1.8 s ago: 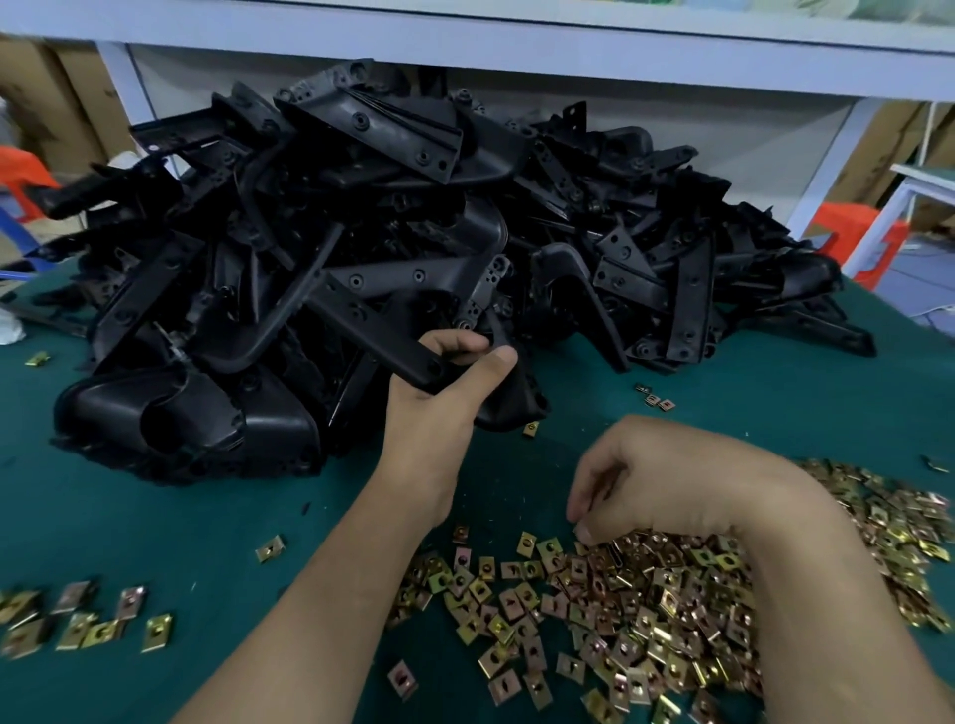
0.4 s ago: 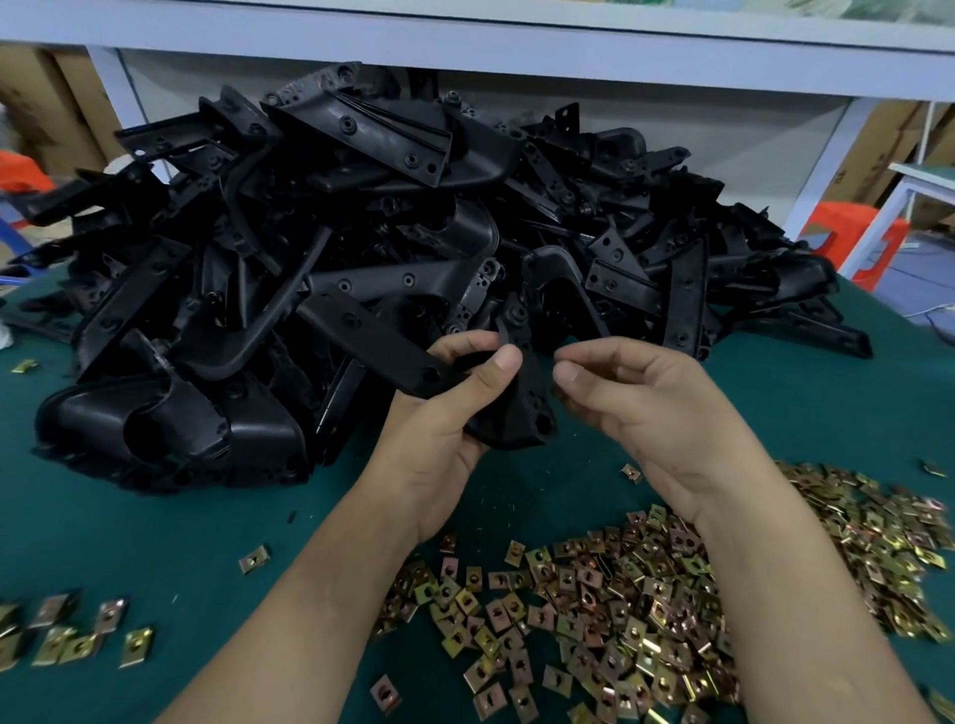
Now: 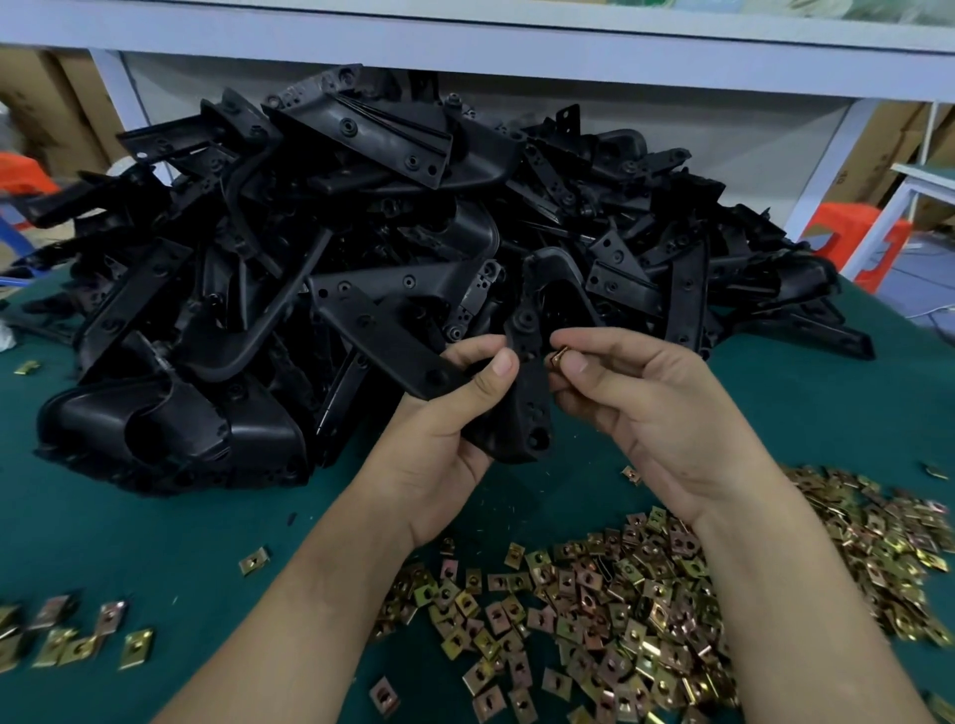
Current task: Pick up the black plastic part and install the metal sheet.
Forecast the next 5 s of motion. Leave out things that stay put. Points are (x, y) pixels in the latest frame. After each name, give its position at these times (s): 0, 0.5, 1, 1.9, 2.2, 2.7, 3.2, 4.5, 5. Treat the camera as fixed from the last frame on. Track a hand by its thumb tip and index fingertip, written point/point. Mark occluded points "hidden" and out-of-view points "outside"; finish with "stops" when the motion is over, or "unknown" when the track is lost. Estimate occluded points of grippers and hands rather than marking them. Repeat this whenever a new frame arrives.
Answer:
black angled plastic part: (463, 385) (464, 386) (461, 389) (428, 384) (427, 378) (445, 378) (436, 372) (430, 373) (570, 405)
small brass metal clip: (557, 358) (543, 352) (523, 344) (492, 332) (484, 323) (505, 329) (492, 317) (481, 317) (659, 351)
small brass metal clip: hidden hidden hidden hidden hidden hidden (527, 365) (508, 361) hidden
left hand: (507, 360)/(519, 342) (514, 359)/(515, 353) (518, 368)/(511, 363) (476, 344)/(462, 342) (478, 352)/(462, 328) (509, 380)/(487, 320) (496, 374)/(477, 314) (492, 374)/(473, 331) (635, 431)/(628, 372)
right hand: (570, 366)/(551, 342) (563, 359)/(548, 343) (526, 352)/(507, 345) (484, 513)/(478, 515) (525, 385)/(510, 399) (535, 358)/(510, 348) (539, 366)/(526, 355) (509, 379)/(513, 359) (643, 399)/(637, 377)

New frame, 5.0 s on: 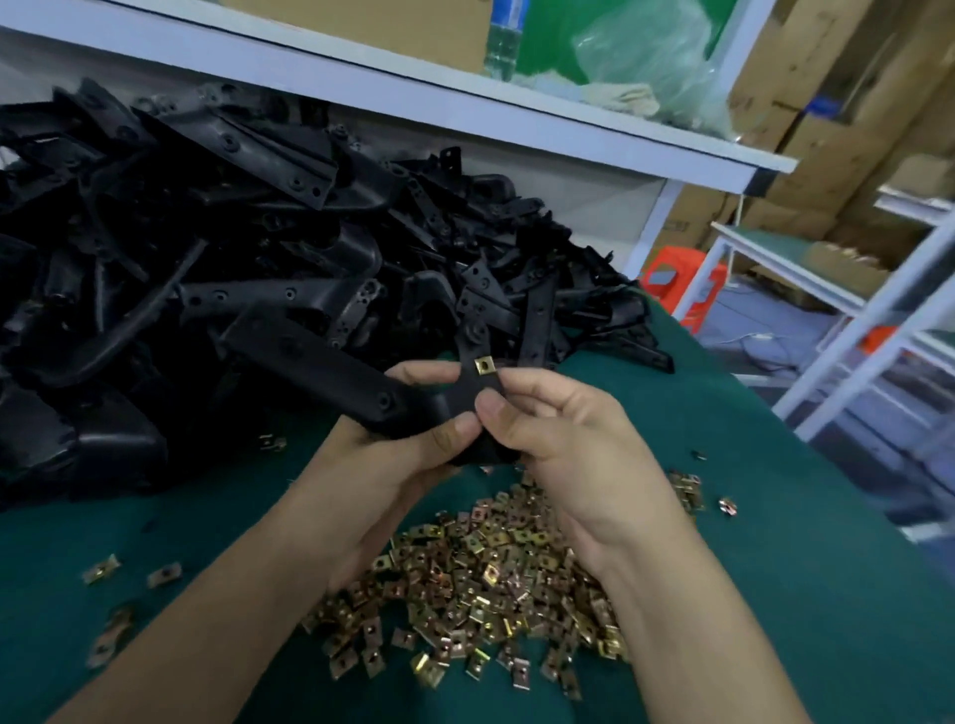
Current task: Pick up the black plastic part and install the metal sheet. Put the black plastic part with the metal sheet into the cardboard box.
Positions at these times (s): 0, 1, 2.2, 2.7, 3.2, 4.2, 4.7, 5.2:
black angled plastic part: (418, 406) outside hidden hidden hidden hidden hidden hidden
black angled plastic part: (303, 297) (303, 297) (303, 297) (346, 353) (347, 350) (304, 372) (309, 360) (295, 360)
left hand: (464, 425)/(464, 380) outside (288, 382)/(320, 327) (312, 383)/(319, 296) (360, 388)/(348, 315) (320, 324)/(312, 303) (216, 307)/(291, 296) (304, 335)/(353, 307)
right hand: (474, 401)/(470, 384) outside (369, 463)/(399, 412) (404, 420)/(387, 411) (426, 416)/(412, 392) (380, 562)/(369, 552) (398, 453)/(380, 441) (433, 400)/(422, 386)

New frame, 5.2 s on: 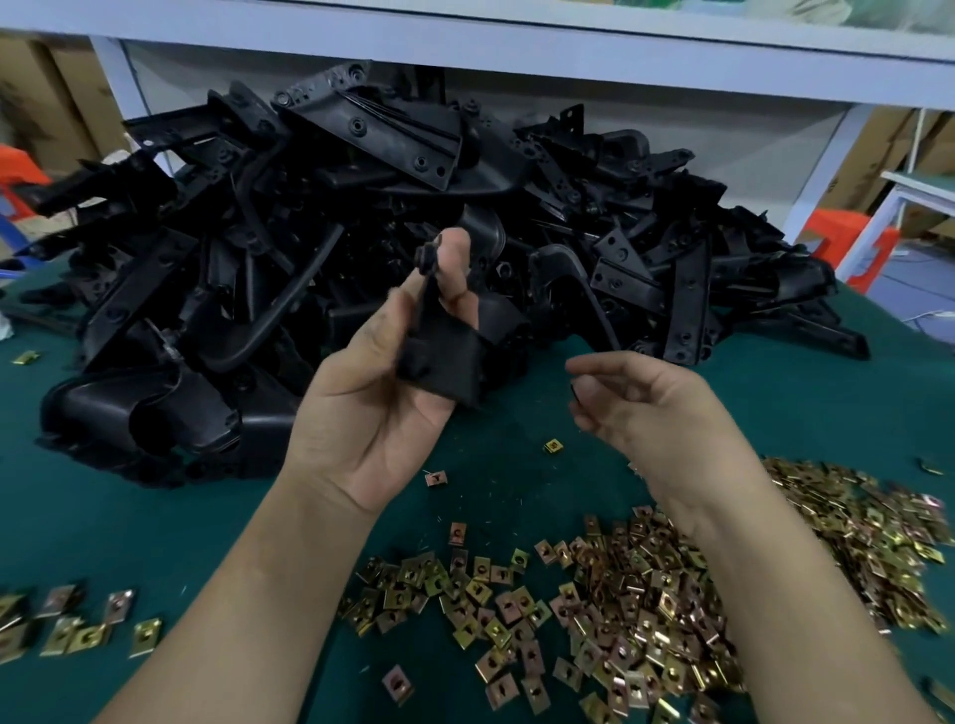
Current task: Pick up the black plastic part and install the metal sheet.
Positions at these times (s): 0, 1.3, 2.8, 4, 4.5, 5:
black angled plastic part: (439, 340) (530, 406) (513, 369) (507, 357) (509, 360) (513, 361)
small brass metal clip: hidden (547, 364) hidden (494, 351) (497, 354) (503, 355)
left hand: (453, 309)/(499, 278) (536, 375)/(547, 342) (503, 340)/(497, 340) (529, 380)/(478, 340) (538, 380)/(485, 337) (541, 382)/(491, 336)
right hand: (578, 387)/(567, 371) (568, 372)/(552, 349) (533, 374)/(514, 336) (559, 369)/(562, 349) (570, 360)/(553, 334) (559, 368)/(555, 349)

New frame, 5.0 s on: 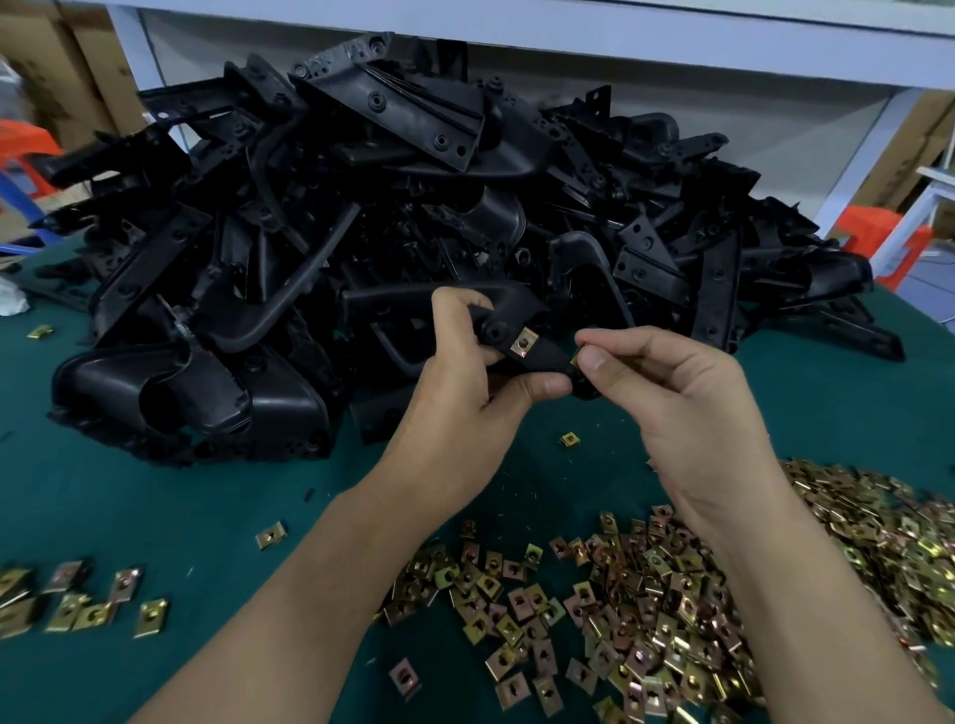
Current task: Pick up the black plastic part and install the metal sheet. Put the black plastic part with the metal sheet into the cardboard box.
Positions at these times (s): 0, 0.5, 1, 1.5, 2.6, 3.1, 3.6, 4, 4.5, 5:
black angled plastic part: (534, 349) (528, 337) (524, 333) (544, 326) outside outside hidden hidden hidden hidden
black angled plastic part: (422, 299) (422, 299) (422, 299) (422, 299) (422, 299) (422, 299) (422, 299) (422, 299) (422, 299) (491, 238)
small brass metal clip: (524, 342) (518, 328) (509, 323) (530, 317) outside hidden hidden hidden hidden hidden
small brass metal clip: (577, 360) (561, 359) (556, 350) (577, 346) outside hidden hidden hidden hidden hidden
left hand: (563, 372)/(513, 322) (549, 362)/(505, 310) (552, 353)/(497, 289) (534, 336)/(520, 283) outside unknown
right hand: (582, 358)/(579, 337) (577, 366)/(556, 336) (559, 371)/(546, 332) (584, 353)/(576, 324) outside unknown

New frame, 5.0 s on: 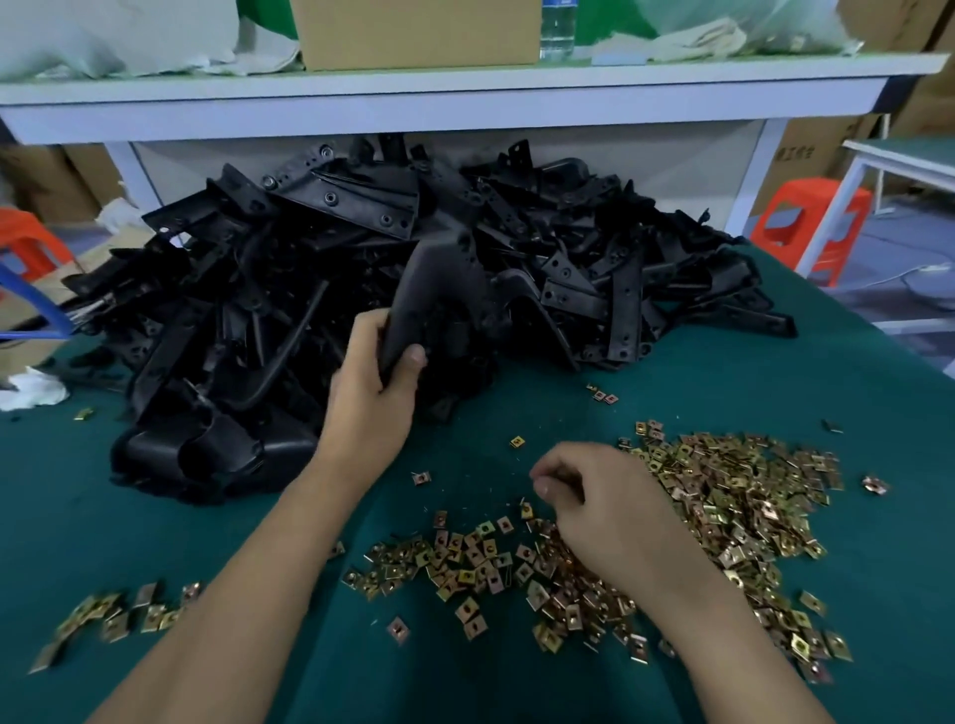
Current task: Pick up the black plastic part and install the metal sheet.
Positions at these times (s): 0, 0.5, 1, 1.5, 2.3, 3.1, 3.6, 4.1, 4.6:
black angled plastic part: (436, 291) (432, 398) (438, 441) (447, 461) (456, 473) (452, 474) (439, 453) stops
small brass metal clip: hidden hidden hidden (501, 406) (495, 406) (479, 410) (450, 378) (459, 386) (455, 384)
left hand: (415, 349)/(412, 338) (443, 382)/(457, 374) (450, 390)/(476, 382) (467, 403)/(479, 399) (479, 423)/(490, 407) (474, 421)/(487, 411) (448, 390)/(463, 381) (469, 410)/(474, 400) (465, 409)/(470, 395)
right hand: (536, 481)/(525, 483) (509, 481)/(503, 479) (502, 450)/(502, 447) (515, 411)/(495, 393) (500, 391)/(496, 419) (487, 391)/(493, 434) (531, 419)/(506, 373) (510, 406)/(505, 394) (506, 397)/(488, 379)

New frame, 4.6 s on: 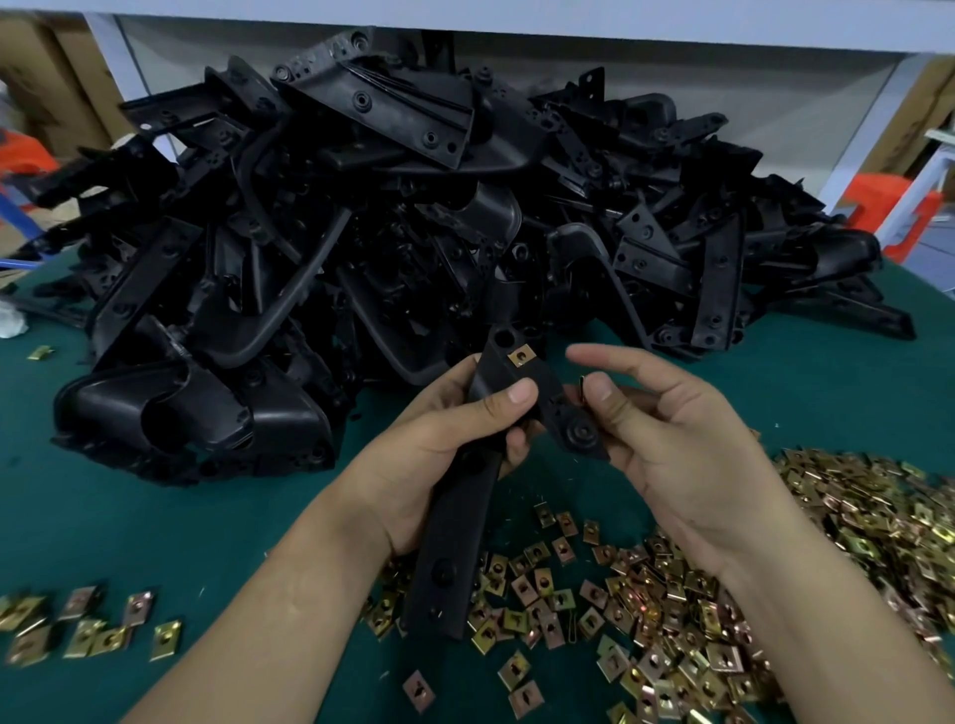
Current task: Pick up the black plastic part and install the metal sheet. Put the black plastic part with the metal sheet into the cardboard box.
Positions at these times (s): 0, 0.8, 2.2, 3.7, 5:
small brass metal clip: (582, 388) (571, 394) (539, 398) hidden hidden
left hand: (535, 392)/(539, 373) (545, 418)/(542, 379) (524, 401)/(524, 370) outside (489, 382)/(446, 299)
right hand: (590, 380)/(564, 353) (588, 394)/(569, 383) (565, 389)/(525, 378) unknown

